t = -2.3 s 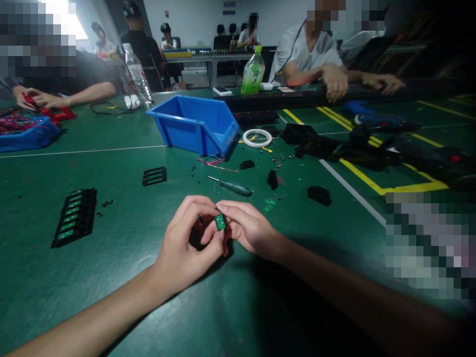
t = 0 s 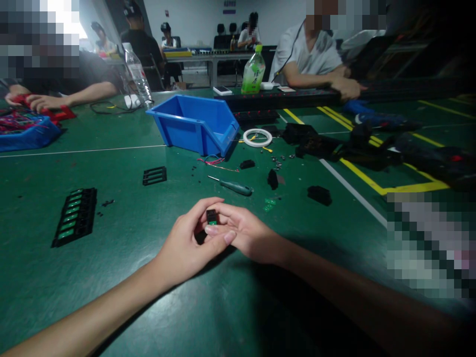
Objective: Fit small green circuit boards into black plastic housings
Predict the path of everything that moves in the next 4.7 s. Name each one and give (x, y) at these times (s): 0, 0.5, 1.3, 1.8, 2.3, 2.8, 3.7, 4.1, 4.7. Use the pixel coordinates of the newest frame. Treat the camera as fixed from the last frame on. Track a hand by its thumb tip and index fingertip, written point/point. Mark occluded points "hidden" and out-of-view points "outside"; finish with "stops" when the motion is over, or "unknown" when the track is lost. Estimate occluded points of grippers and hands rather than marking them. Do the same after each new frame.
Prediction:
left hand: (234, 234)/(227, 204) (236, 235)/(225, 228) (237, 247)/(217, 231) (239, 240)/(216, 231) (238, 238)/(215, 230) (235, 237)/(219, 229) (240, 240)/(217, 231) (239, 239)/(218, 231) (238, 236)/(220, 230)

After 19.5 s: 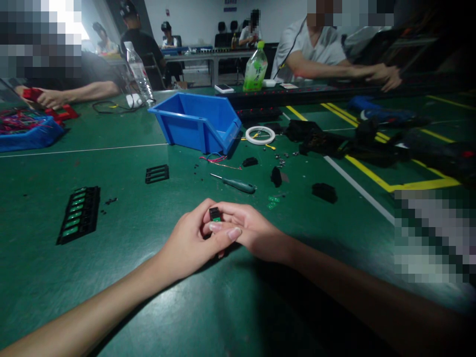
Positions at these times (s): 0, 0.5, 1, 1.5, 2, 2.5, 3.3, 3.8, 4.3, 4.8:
left hand: (237, 233)/(225, 227) (236, 233)/(224, 227) (231, 223)/(225, 228) (228, 217)/(224, 228) (212, 203)/(220, 232) (216, 204)/(221, 231) stops

